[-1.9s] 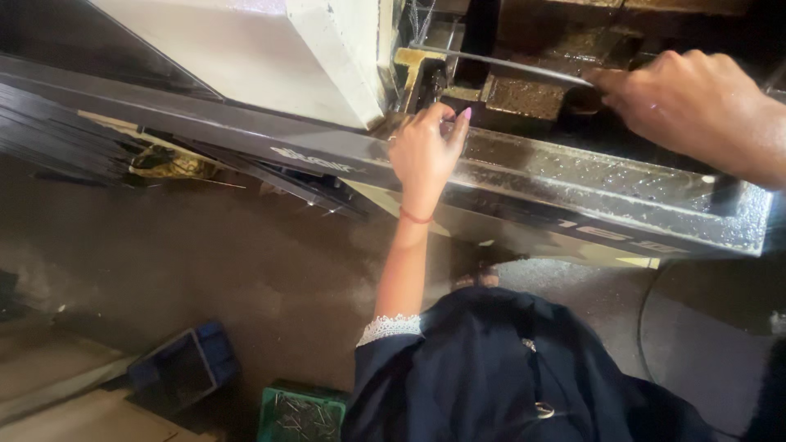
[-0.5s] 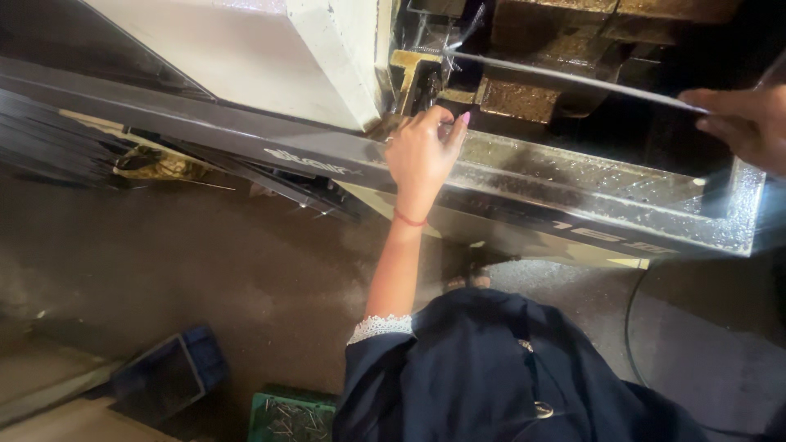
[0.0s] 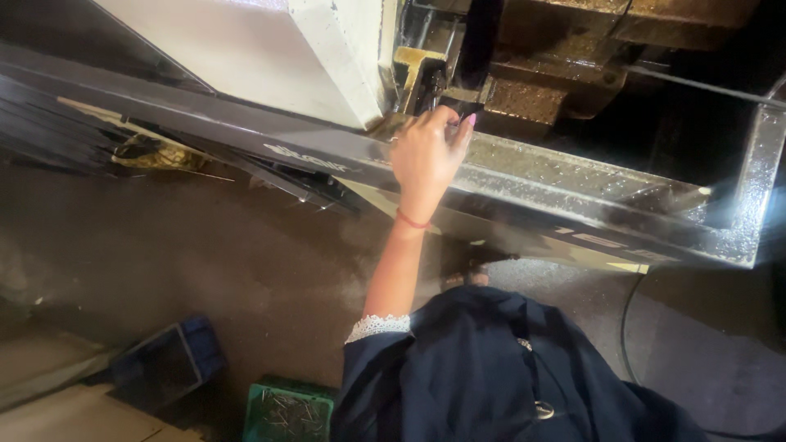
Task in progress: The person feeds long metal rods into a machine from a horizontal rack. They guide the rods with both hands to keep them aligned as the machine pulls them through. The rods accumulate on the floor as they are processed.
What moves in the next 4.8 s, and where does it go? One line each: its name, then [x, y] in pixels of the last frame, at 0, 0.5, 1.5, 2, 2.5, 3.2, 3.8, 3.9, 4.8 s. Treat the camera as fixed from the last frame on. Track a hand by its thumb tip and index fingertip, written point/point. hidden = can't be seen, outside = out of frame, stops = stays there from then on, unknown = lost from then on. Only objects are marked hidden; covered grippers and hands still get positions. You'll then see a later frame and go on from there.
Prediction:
thin metal rod with hooked end: [731, 93] [533, 40] [605, 50] [592, 17] [541, 46] [620, 81] [521, 28] [509, 32] hidden
left hand: [472, 116]/[454, 124] [464, 114]/[449, 119] [463, 116]/[448, 124] [471, 121]/[455, 127] [472, 121]/[457, 127] [473, 127]/[458, 133] [475, 128]/[459, 134] [475, 126]/[460, 132] [476, 137]/[461, 139]
right hand: [740, 127]/[724, 107] [662, 92]/[644, 71] [727, 90]/[720, 75] [703, 73]/[701, 60] [644, 84]/[643, 55] [741, 131]/[739, 123] [628, 98]/[613, 65] [613, 108]/[603, 86] outside

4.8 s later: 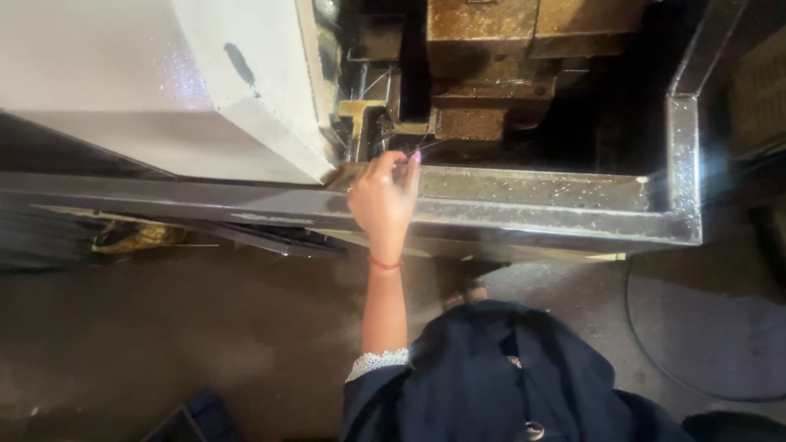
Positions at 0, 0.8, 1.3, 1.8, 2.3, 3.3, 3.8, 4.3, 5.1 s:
left hand: [414, 156]/[401, 160] [417, 167]/[396, 165] [420, 177]/[388, 166] [280, 345]/[275, 334] outside outside outside outside outside
right hand: [697, 179]/[693, 160] [677, 188]/[676, 178] [589, 207]/[587, 200] [347, 294]/[337, 283] [260, 228]/[255, 223] [2, 189]/[4, 181] outside outside outside

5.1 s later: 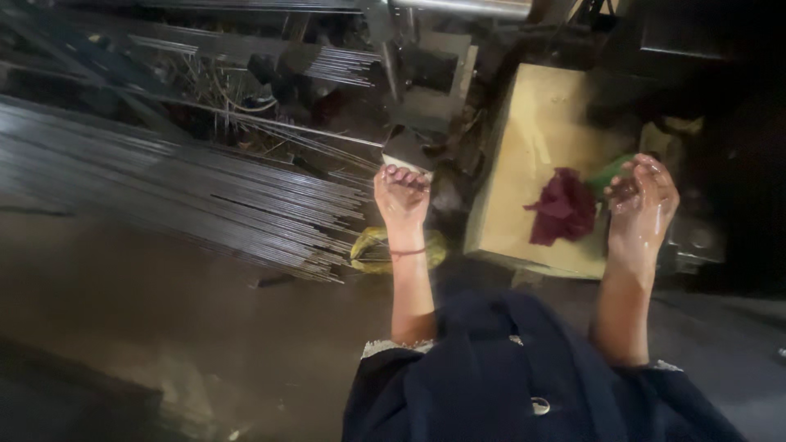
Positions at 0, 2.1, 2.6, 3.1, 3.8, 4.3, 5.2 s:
left hand: [382, 167]/[389, 174] [314, 75]/[327, 79] [323, 64]/[318, 58] [302, 11]/outside outside outside outside
right hand: [640, 165]/[641, 159] outside unknown

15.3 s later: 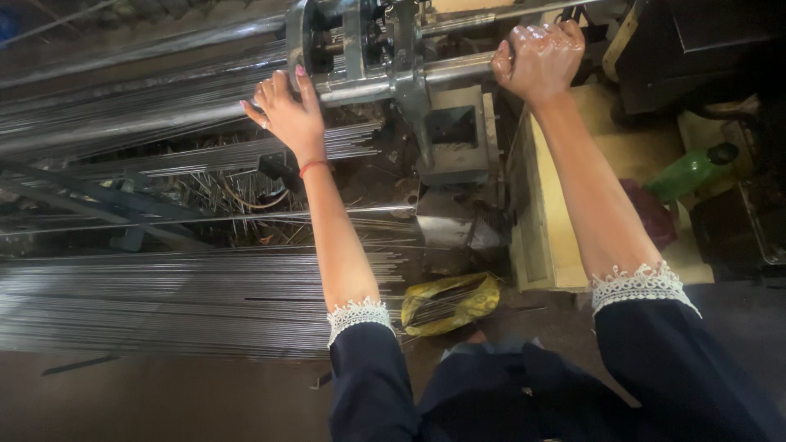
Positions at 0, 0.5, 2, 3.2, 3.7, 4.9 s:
right hand: [514, 47]/[521, 53] [515, 47]/[523, 53] [514, 46]/[525, 53] [501, 45]/[507, 18] stops

